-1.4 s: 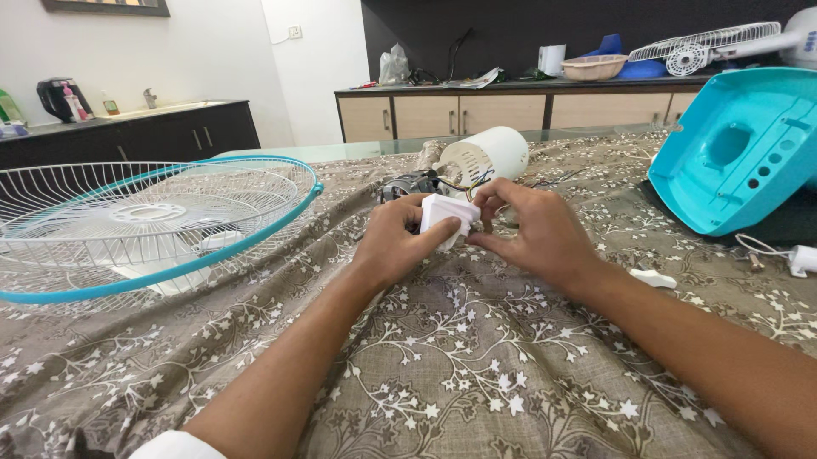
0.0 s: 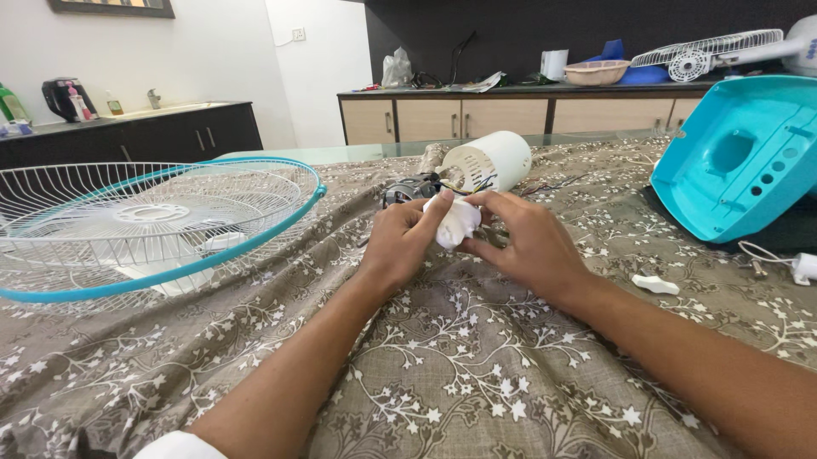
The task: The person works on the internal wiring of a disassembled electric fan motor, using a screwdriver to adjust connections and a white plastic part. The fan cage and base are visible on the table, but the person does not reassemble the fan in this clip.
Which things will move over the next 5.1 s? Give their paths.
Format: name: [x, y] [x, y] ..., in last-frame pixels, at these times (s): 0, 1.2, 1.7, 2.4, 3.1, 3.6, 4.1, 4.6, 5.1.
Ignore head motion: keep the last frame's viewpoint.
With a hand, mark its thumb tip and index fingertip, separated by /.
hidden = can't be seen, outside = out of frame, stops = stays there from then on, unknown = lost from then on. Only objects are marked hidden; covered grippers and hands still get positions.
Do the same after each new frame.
green-handled screwdriver: hidden hidden [479, 250] [482, 249] [471, 251] [470, 237] [467, 239] [466, 239] [538, 248]
left hand: [446, 195]/[446, 221] [410, 234]/[405, 192] [454, 267]/[402, 183] [450, 261]/[401, 185] [448, 263]/[398, 181] [446, 256]/[401, 184] [442, 234]/[401, 185] [441, 221]/[395, 189] [432, 216]/[395, 188]
right hand: [463, 246]/[467, 201] [472, 266]/[447, 225] [456, 266]/[457, 235] [470, 261]/[466, 236] [478, 259]/[463, 221] [464, 245]/[466, 212] [453, 244]/[464, 216] [453, 247]/[460, 216] [491, 219]/[487, 205]

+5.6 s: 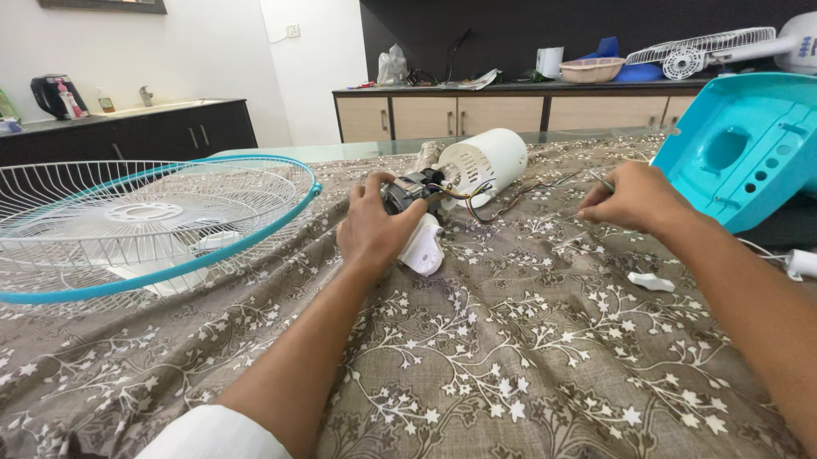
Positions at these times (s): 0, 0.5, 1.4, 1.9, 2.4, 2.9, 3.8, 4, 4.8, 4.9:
fan motor with white bracket and wires: [414, 198] [415, 199] [430, 207] stops
green-handled screwdriver: [609, 187] [522, 211] [524, 198] [648, 192] [624, 179] [520, 190] [515, 204] [506, 216] [517, 203] [516, 203]
left hand: [419, 210]/[388, 183] [422, 210]/[390, 176] [443, 226]/[421, 187] stops
right hand: [587, 219]/[589, 211] [484, 231]/[497, 190] [489, 207]/[495, 192] [635, 234]/[635, 228] [612, 221]/[604, 213] [498, 207]/[492, 201] [486, 220]/[485, 213] [488, 235]/[483, 232] [486, 217]/[487, 207] [484, 216]/[486, 205]

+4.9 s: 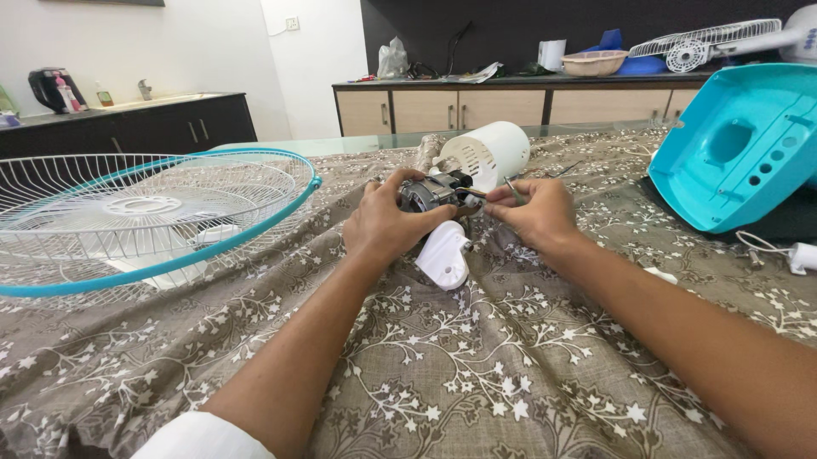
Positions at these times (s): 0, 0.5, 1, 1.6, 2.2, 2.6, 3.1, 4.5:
green-handled screwdriver: [520, 196] [511, 202] [507, 203] [499, 209] [539, 206] [537, 201] [528, 200] [532, 213]
left hand: [450, 219]/[416, 181] [452, 219]/[419, 182] [451, 206]/[422, 182] [451, 205]/[424, 182] [423, 235]/[426, 179] [439, 225]/[424, 179] [443, 219]/[422, 180] [444, 210]/[418, 181]
right hand: [486, 209]/[488, 199] [484, 213]/[492, 194] [483, 216]/[485, 197] [477, 220]/[488, 196] [497, 213]/[493, 204] [493, 217]/[496, 208] [491, 218]/[499, 205] [527, 228]/[513, 214]

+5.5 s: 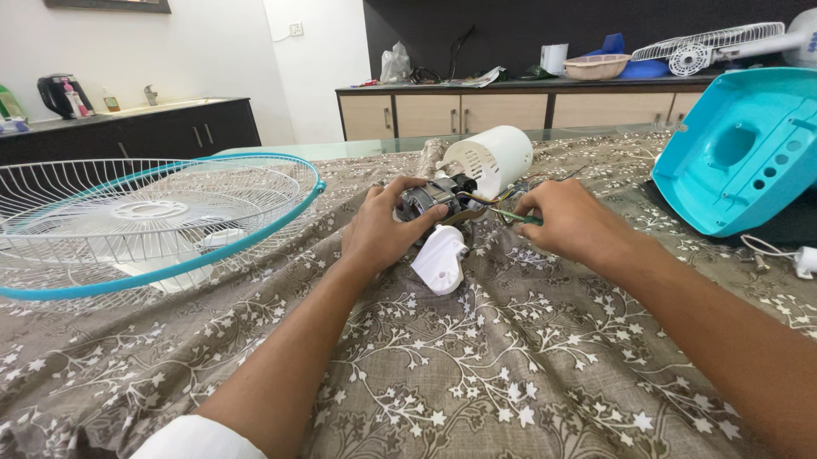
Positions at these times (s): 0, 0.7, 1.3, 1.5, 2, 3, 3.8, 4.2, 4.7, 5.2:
right hand: [521, 232]/[520, 215] [513, 216]/[524, 206] [515, 221]/[518, 210] [516, 201]/[522, 210] [507, 210]/[513, 198] [501, 207]/[516, 208] [503, 205]/[517, 208] [509, 219]/[515, 207] [512, 206]/[520, 231] [532, 200]/[534, 208]

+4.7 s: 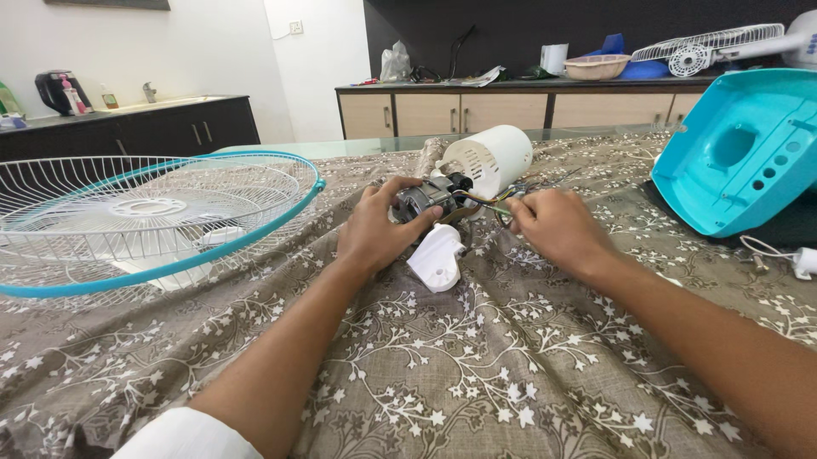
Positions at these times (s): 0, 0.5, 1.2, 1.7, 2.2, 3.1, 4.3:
green-handled screwdriver: [508, 213] [515, 216] stops
right hand: [511, 205]/[519, 230] [531, 199]/[533, 207] [532, 234]/[546, 232] [511, 224]/[525, 220] [514, 223]/[528, 219] [508, 219]/[514, 215] [509, 221]/[519, 215]

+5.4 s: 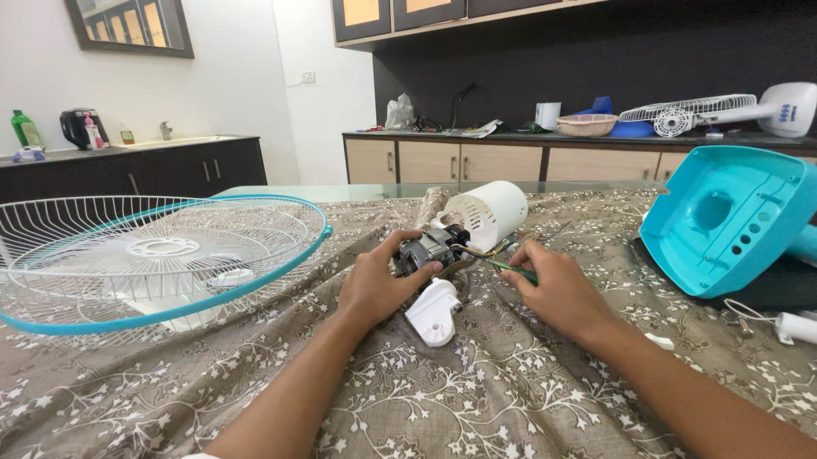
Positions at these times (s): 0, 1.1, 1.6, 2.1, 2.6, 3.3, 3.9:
green-handled screwdriver: [516, 269] [504, 260] [506, 265] [501, 270] [523, 265] [426, 218] [442, 213]
left hand: [439, 270]/[416, 234] [438, 270]/[417, 236] [438, 268]/[409, 227] [440, 271]/[414, 227] [438, 274]/[414, 227] [437, 275]/[412, 230] [436, 276]/[415, 212]
right hand: [505, 274]/[516, 266] [503, 258]/[508, 275] [500, 273]/[505, 262] [506, 276]/[509, 274] [490, 286]/[507, 275] [442, 221]/[403, 186] [428, 220]/[424, 216]

